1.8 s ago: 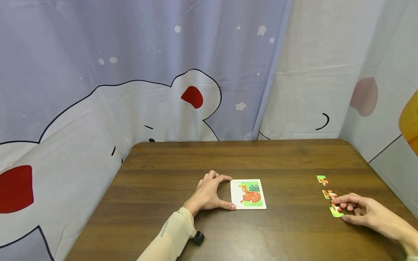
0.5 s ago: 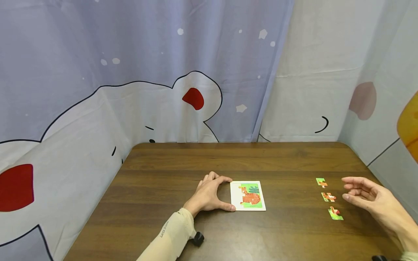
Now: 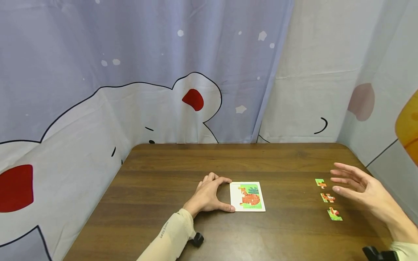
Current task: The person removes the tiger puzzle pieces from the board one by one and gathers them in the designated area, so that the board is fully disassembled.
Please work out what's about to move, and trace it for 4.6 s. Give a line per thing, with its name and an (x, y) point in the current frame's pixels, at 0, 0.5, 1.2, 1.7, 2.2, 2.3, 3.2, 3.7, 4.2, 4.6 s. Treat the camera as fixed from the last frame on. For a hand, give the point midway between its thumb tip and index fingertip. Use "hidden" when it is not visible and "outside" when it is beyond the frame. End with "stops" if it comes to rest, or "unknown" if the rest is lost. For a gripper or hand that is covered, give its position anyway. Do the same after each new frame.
right hand: (330, 175) (308, 164) (275, 159) (261, 161) (251, 168) (249, 171) (241, 183) (239, 187) (238, 190) (238, 190)

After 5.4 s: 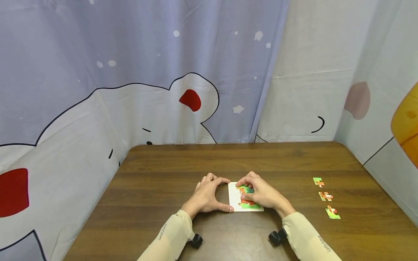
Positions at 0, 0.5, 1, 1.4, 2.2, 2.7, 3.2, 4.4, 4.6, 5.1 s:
green puzzle piece with orange patch: (242, 188) (242, 188) (242, 188) (243, 187) (243, 186) (243, 187) (244, 187) (260, 173) (275, 168) (303, 165)
right hand: (236, 191) (237, 191) (236, 191) (236, 191) (241, 188) (240, 187) (242, 188) (260, 173) (274, 169) (301, 165)

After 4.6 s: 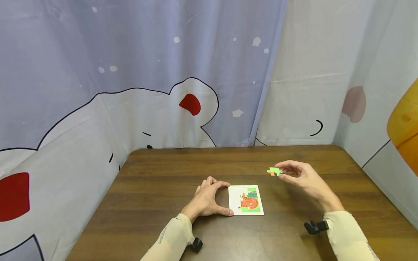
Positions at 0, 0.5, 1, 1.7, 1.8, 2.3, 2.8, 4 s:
green puzzle piece with orange patch: (274, 171) (302, 168) (300, 175) (296, 184) stops
right hand: (273, 171) (300, 168) (299, 174) (294, 182) (294, 182) (293, 183) (293, 184) (293, 160)

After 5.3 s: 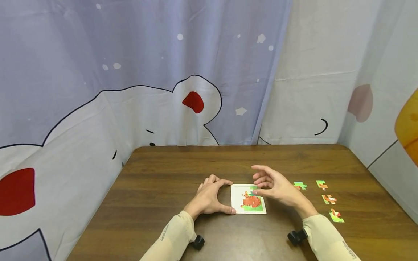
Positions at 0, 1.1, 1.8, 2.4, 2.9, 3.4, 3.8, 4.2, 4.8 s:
mostly orange puzzle piece: (248, 199) (248, 199) (247, 197) (247, 197) (247, 197) (248, 197) (248, 195) (256, 182) (293, 166)
right hand: (249, 180) (244, 196) (243, 195) (243, 196) (245, 195) (245, 194) (245, 191) (254, 179) (292, 165)

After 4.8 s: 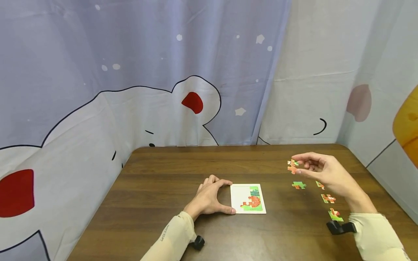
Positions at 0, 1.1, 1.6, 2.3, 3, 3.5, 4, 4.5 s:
mostly orange puzzle piece: (293, 166) (307, 192) (305, 198) stops
right hand: (291, 165) (305, 190) (302, 194) (300, 195) (300, 195) (301, 189) (297, 182) (274, 170)

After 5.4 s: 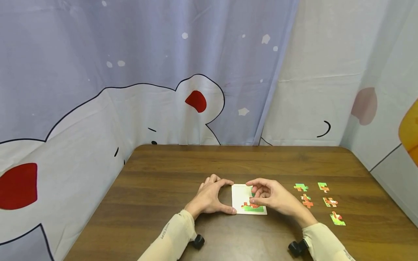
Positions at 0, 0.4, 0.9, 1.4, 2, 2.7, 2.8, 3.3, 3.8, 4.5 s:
orange and green edge puzzle piece: (248, 207) (248, 207) (248, 206) (248, 206) (248, 206) (248, 202) (250, 200) (261, 187) (291, 176) (318, 187)
right hand: (246, 192) (245, 202) (243, 206) (243, 206) (244, 205) (245, 201) (246, 199) (258, 187) (286, 176) (312, 186)

